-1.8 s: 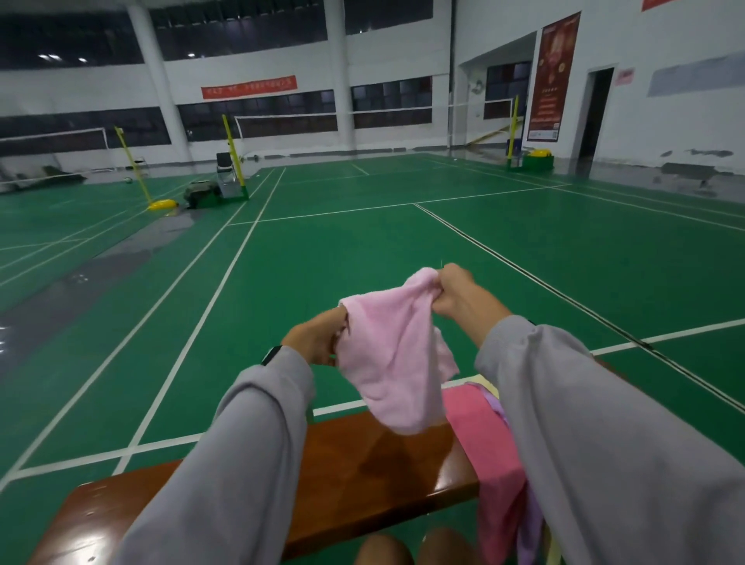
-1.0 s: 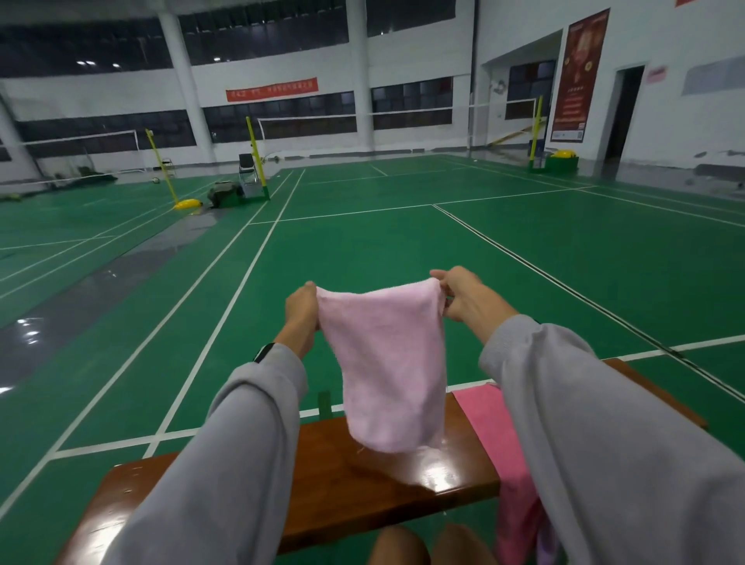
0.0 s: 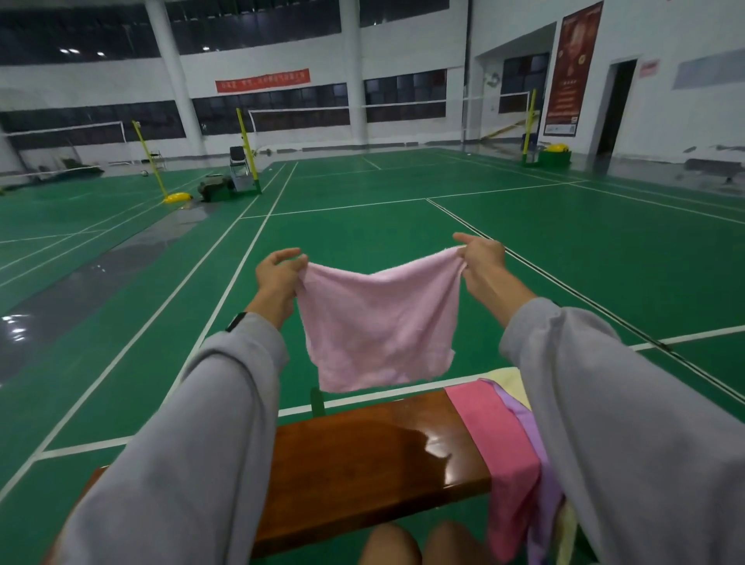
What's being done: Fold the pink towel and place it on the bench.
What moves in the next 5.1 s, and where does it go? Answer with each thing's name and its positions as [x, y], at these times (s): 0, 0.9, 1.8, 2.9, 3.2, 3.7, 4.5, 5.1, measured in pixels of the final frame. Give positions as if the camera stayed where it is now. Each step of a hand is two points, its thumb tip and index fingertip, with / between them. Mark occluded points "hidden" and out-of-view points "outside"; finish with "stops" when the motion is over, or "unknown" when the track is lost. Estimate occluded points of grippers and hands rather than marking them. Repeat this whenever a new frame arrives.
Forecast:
light pink towel: [380, 326] [415, 351] [410, 365] [398, 354] [378, 322] [388, 459] [393, 445] [384, 448]
left hand: [307, 264]/[300, 254] [316, 280]/[324, 284] [332, 272]/[325, 287] [320, 306]/[319, 299] [294, 302]/[289, 298] [298, 441]/[298, 446] [309, 406]/[309, 410] [340, 449]/[321, 453]
right hand: [455, 258]/[455, 241] [498, 284]/[504, 279] [510, 312]/[507, 309] [484, 299]/[476, 304] [455, 286]/[442, 280] [468, 417]/[466, 408] [468, 400]/[467, 408] [398, 432]/[395, 434]

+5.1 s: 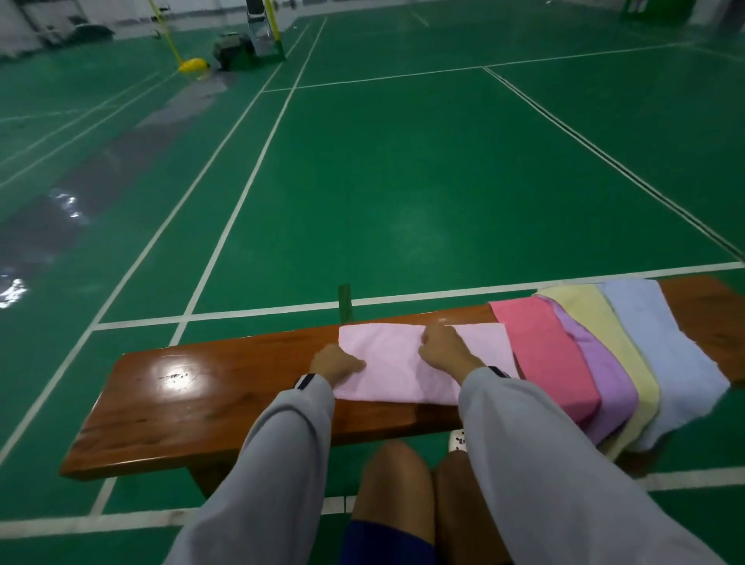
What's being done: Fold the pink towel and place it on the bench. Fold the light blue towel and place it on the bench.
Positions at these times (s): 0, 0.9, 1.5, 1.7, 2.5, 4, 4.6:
light pink towel: [413, 365] [466, 370] [484, 366] [477, 363] [429, 346] [422, 343] [424, 352]
left hand: [363, 361]/[343, 361] [486, 357]/[475, 341] [479, 349]/[483, 348] [447, 350]/[419, 342] [402, 330]/[383, 334] [471, 335]/[467, 329] [601, 360]/[588, 340]
right hand: [430, 350]/[427, 351] [448, 313]/[453, 326] [505, 344]/[512, 346] [495, 345]/[507, 351] [459, 336]/[467, 334] [500, 351]/[497, 330] [638, 360]/[669, 357]

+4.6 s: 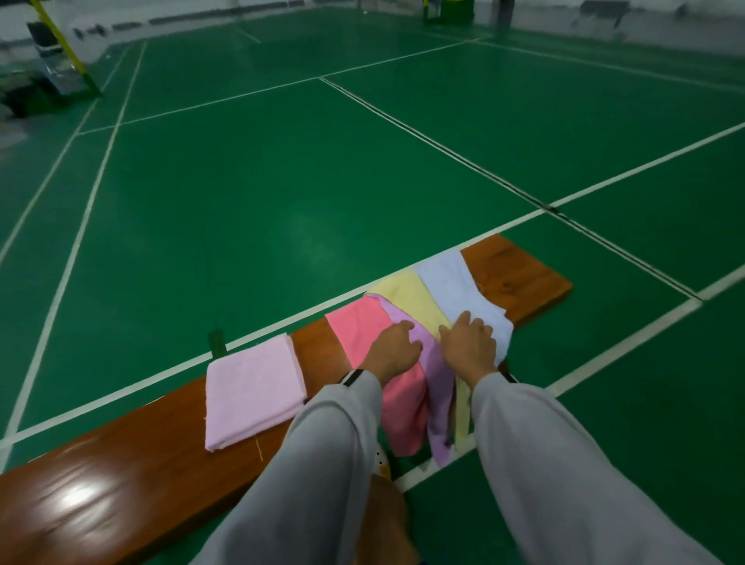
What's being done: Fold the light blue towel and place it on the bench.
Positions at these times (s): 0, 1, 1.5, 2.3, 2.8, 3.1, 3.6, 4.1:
light blue towel: [463, 301] [382, 298] [302, 293] [234, 290] [241, 279] [243, 274] [283, 295] [295, 299]
left hand: [415, 342]/[407, 326] [360, 238]/[383, 261] [246, 263]/[278, 253] [127, 188]/[137, 203] [80, 197]/[88, 213] [66, 192]/[65, 194] [101, 233]/[135, 229] [96, 227]/[114, 228]
right hand: [445, 331]/[468, 319] [432, 284]/[419, 320] [315, 246]/[310, 245] [263, 178]/[308, 177] [322, 147]/[358, 149] [324, 160]/[326, 151] [397, 190]/[400, 188] [410, 175]/[406, 178]

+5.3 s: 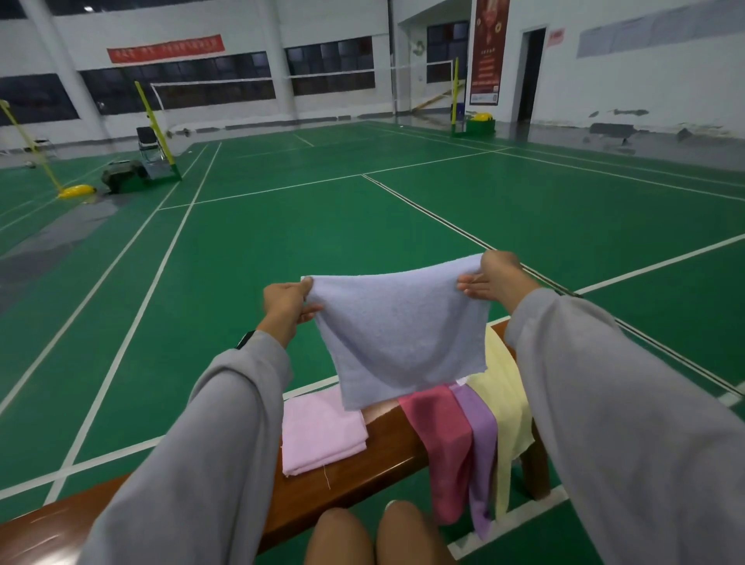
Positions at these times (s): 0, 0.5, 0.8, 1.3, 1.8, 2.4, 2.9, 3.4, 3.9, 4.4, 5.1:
light blue towel: [402, 330] [405, 296] [420, 345] [425, 424] [426, 406] [424, 408] [416, 407] [451, 396] [473, 400] [475, 399] [470, 404]
left hand: [310, 282]/[308, 291] [319, 279]/[320, 276] [329, 337]/[333, 341] [332, 412]/[332, 421] [347, 374]/[343, 382] [373, 394]/[354, 381] [382, 410]/[364, 396] [417, 380]/[415, 381] [458, 371]/[454, 380] [496, 386]/[489, 385] [463, 396]/[455, 403]
right hand: [494, 264]/[479, 283] [480, 251]/[476, 250] unknown

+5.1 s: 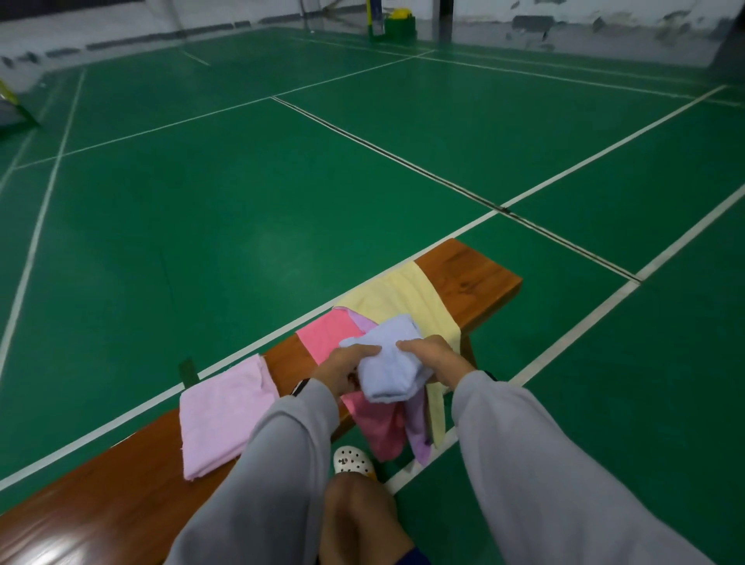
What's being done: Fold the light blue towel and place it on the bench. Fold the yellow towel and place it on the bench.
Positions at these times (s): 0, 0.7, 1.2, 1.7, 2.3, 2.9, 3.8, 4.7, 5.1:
light blue towel: [388, 359] [266, 391] [185, 424] [186, 436] [194, 420] [202, 410] [221, 424] stops
yellow towel: [404, 303] [404, 303] [404, 303] [404, 303] [404, 303] [404, 303] [404, 303] [418, 344] [392, 317]
left hand: [382, 349]/[375, 357] [255, 372]/[261, 374] [194, 435]/[192, 438] [180, 455]/[181, 454] [220, 411]/[210, 387] [231, 395]/[221, 379] [386, 340]/[384, 324] [371, 277]/[405, 299] [354, 244]/[352, 255]
right hand: [395, 343]/[414, 350] [331, 344]/[322, 346] [260, 401]/[265, 397] [260, 424]/[266, 410] [227, 407]/[232, 373] [234, 396]/[234, 367] [396, 343]/[407, 343] [399, 308]/[378, 292] [403, 271]/[401, 295]

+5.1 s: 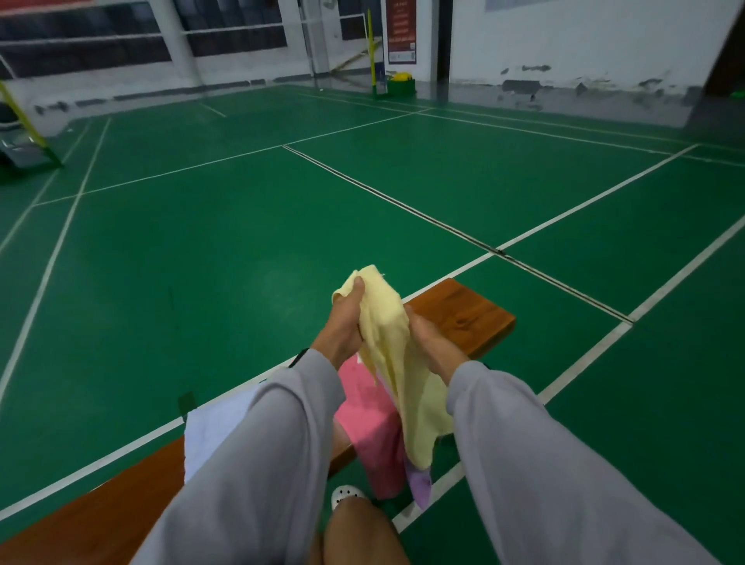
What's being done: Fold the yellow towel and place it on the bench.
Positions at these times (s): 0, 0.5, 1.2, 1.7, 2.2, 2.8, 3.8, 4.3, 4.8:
yellow towel: [393, 350] [342, 374] [312, 370] [297, 379] [297, 372] [277, 340] [275, 340] [274, 322] [287, 327]
left hand: [360, 281]/[357, 291] [319, 282]/[309, 286] [225, 286]/[216, 308] [205, 283]/[195, 305] [183, 281]/[171, 297] [139, 270]/[132, 254] [124, 272]/[126, 282] [105, 270]/[115, 275] [134, 268]/[148, 269]
right hand: [403, 306]/[401, 329] [354, 267]/[362, 277] [335, 261]/[343, 258] [337, 283]/[344, 279] [376, 260]/[367, 245] [346, 238]/[349, 235] [346, 262]/[348, 256] [381, 229]/[366, 239] [386, 224]/[380, 231]

